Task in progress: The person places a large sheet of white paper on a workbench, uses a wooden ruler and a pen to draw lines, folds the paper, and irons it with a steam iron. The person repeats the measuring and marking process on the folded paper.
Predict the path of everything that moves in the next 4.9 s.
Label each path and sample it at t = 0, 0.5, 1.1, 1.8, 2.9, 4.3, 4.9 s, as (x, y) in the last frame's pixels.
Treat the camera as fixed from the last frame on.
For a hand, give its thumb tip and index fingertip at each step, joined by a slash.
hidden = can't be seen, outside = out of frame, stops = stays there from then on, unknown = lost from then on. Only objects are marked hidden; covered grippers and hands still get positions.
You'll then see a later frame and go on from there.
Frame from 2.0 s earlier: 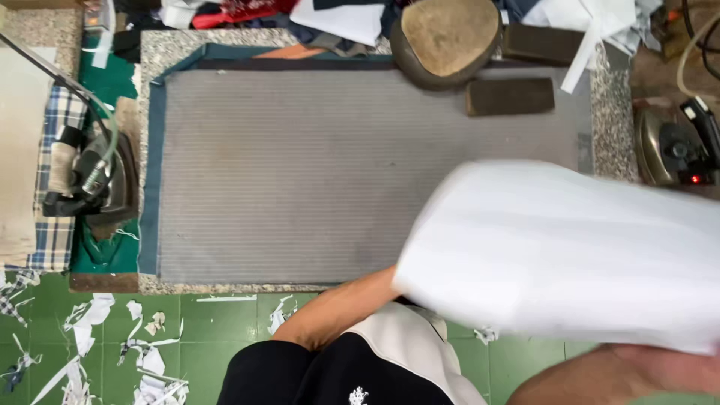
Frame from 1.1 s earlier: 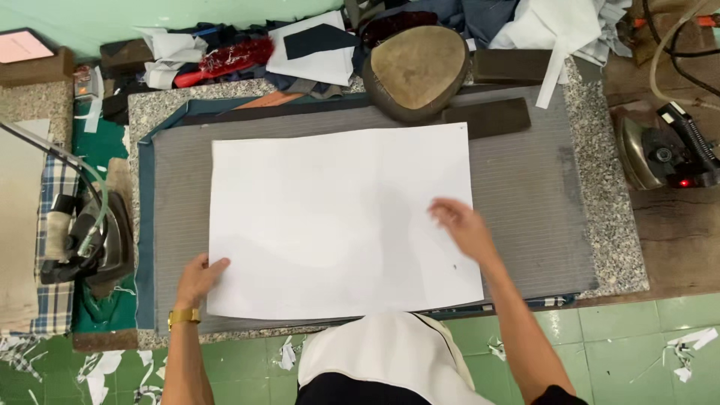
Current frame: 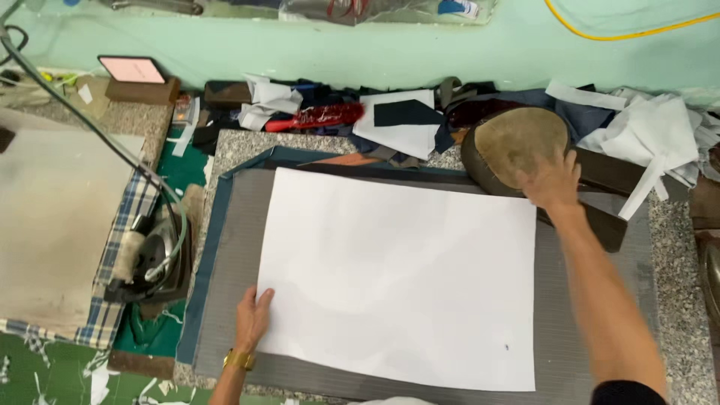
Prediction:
silver pen: hidden hidden hidden (429, 211) (549, 235) stops
white and navy fabric piece: (398, 120) (398, 120) (398, 120) (398, 120) (409, 113) (285, 77) (285, 77)
bunch of dark and grey fabric scraps: (388, 154) (388, 154) (388, 154) (388, 154) (388, 154) (368, 79) (308, 97)
left hand: (270, 291)/(271, 290) (334, 161)/(331, 151) (410, 13)/(411, 4) (432, 207)/(421, 202) (385, 121)/(393, 116) (354, 71)/(364, 61) (402, 136)/(402, 122)
right hand: (519, 170)/(534, 151) (573, 30)/(587, 35) (460, 116)/(460, 115) (419, 238)/(434, 204) (530, 242)/(539, 228) (522, 242)/(537, 230) (520, 244)/(535, 232)

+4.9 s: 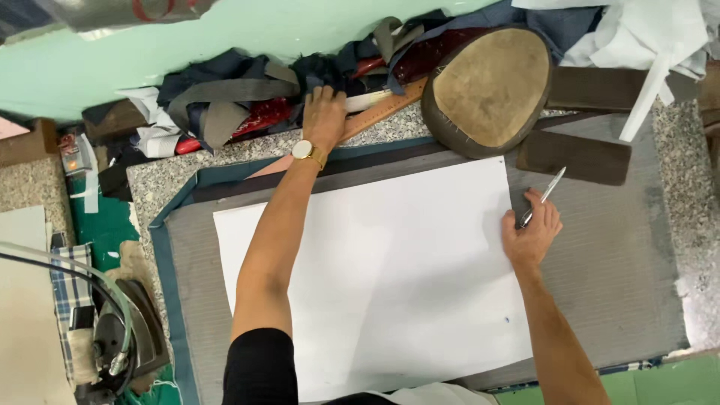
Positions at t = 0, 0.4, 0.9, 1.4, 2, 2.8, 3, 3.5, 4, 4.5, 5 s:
large white paper sheet: (379, 287) (379, 287) (379, 287) (379, 287) (379, 287) (379, 287) (379, 287) (379, 287) (388, 291) (339, 291) (279, 321)
silver pen: (542, 197) (544, 195) (549, 195) (613, 278) (566, 338) (575, 305) (568, 304) (571, 307) (543, 308) (536, 312) (553, 358)
curved wooden ruler: (369, 100) (362, 95) (362, 68) (395, 310) (393, 318) (414, 350) (417, 372) outside outside outside outside
left hand: (346, 111)/(341, 95) (316, 94)/(318, 87) (315, 76)/(331, 63) (381, 311)/(382, 287) (313, 222)/(313, 213) (398, 321)/(392, 305) (402, 326)/(396, 311) (377, 341)/(365, 321) (253, 294)/(248, 300) (206, 313)/(205, 314) (107, 388)/(117, 385)
right hand: (510, 212)/(524, 196) (510, 211)/(526, 195) (516, 213)/(530, 195) (572, 272)/(597, 271) (520, 328)/(543, 326) (537, 309)/(547, 305) (540, 313)/(548, 310) (534, 319)/(546, 311) (481, 318)/(522, 305) (472, 306)/(511, 303) (505, 356)/(527, 354)

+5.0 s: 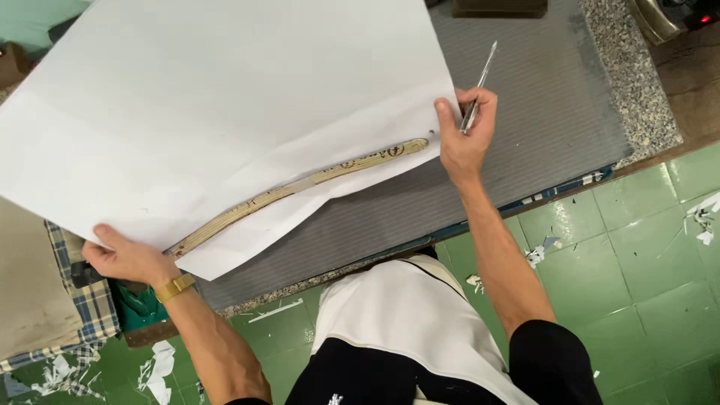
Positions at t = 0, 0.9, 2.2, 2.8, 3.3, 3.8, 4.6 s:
large white paper sheet: (242, 107) (358, 126) (360, 127) (364, 138) (365, 145) stops
silver pen: (479, 88) (545, 138) (548, 94) (557, 103) (506, 173) (491, 174) (468, 174)
curved wooden ruler: (295, 187) (370, 202) (364, 181) stops
left hand: (100, 230)/(109, 232) (352, 217)/(345, 196) (351, 192)/(354, 188) (363, 208)/(362, 204) (372, 211)/(359, 184) (382, 211)/(372, 182) (359, 219)/(372, 203)
right hand: (442, 104)/(460, 98) (519, 140)/(525, 142) (522, 93)/(538, 87) (527, 115)/(539, 107) (457, 187)/(487, 171) (439, 190)/(470, 172) (424, 199)/(456, 170)

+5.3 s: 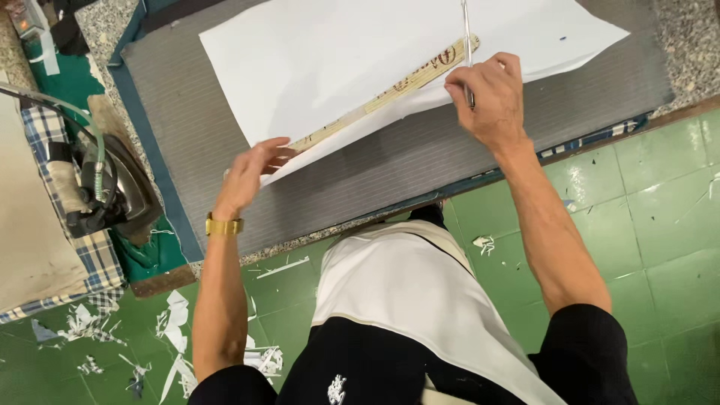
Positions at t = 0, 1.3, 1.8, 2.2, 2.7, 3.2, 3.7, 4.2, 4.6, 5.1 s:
large white paper sheet: (388, 56) (396, 20) (370, 46) (344, 88) stops
silver pen: (468, 54) hidden (518, 124) (492, 83) (473, 77) (480, 70) hidden hidden hidden hidden
left hand: (263, 143)/(290, 142) (349, 119)/(328, 83) (278, 111)/(279, 115) (250, 142)/(245, 145) (375, 162)/(370, 135) (331, 164)/(315, 132) (332, 167)/(315, 134) (296, 168)/(278, 139) (287, 170)/(265, 140) (265, 165)/(239, 150)
right hand: (451, 78)/(452, 86) outside (474, 131)/(483, 124) (442, 102)/(481, 71) (416, 103)/(450, 82) (418, 101)/(457, 74) (513, 49)/(529, 30) (459, 88)/(485, 58) (457, 85)/(480, 57) (362, 147)/(353, 124)

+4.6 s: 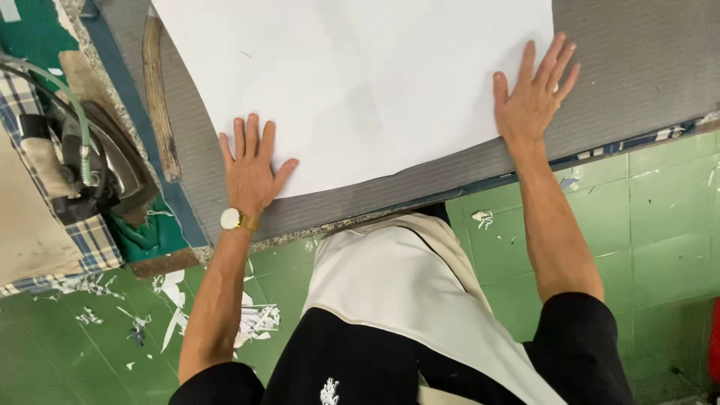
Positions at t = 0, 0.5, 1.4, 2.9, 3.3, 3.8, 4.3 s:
left hand: (295, 160)/(268, 124) (267, 150)/(237, 133) (243, 182)/(227, 176) (388, 177)/(388, 144) (388, 171)/(388, 145) (417, 148)/(431, 125) (444, 123)/(438, 123)
right hand: (491, 69)/(523, 37) (378, 136)/(370, 109) (375, 136)/(365, 112) (461, 162)/(456, 149) (458, 151)/(455, 141) (464, 143)/(471, 115) (488, 129)/(501, 103)

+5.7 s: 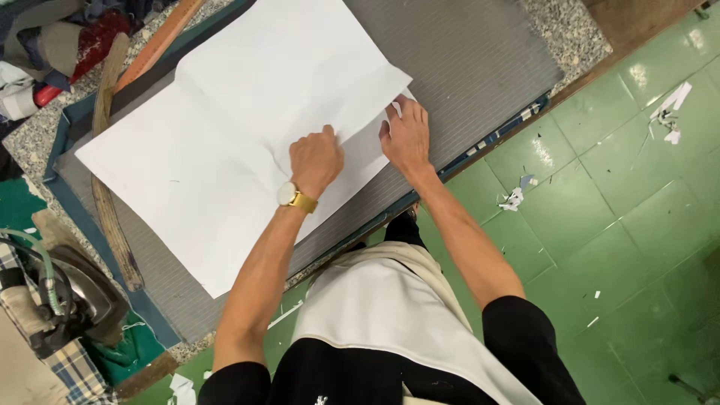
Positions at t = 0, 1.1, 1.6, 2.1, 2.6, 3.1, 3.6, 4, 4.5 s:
left hand: (336, 150)/(330, 144) (380, 160)/(373, 138) (279, 169)/(267, 149) (290, 175)/(280, 151) (281, 172)/(267, 141) (282, 159)/(273, 141) (294, 170)/(276, 144) (293, 171)/(275, 144) (293, 178)/(275, 153)
right hand: (386, 122)/(386, 105) (406, 95)/(403, 100) (370, 161)/(369, 174) (388, 125)/(400, 116) (288, 195)/(278, 168) (287, 198)/(281, 170) (370, 145)/(363, 136) outside outside

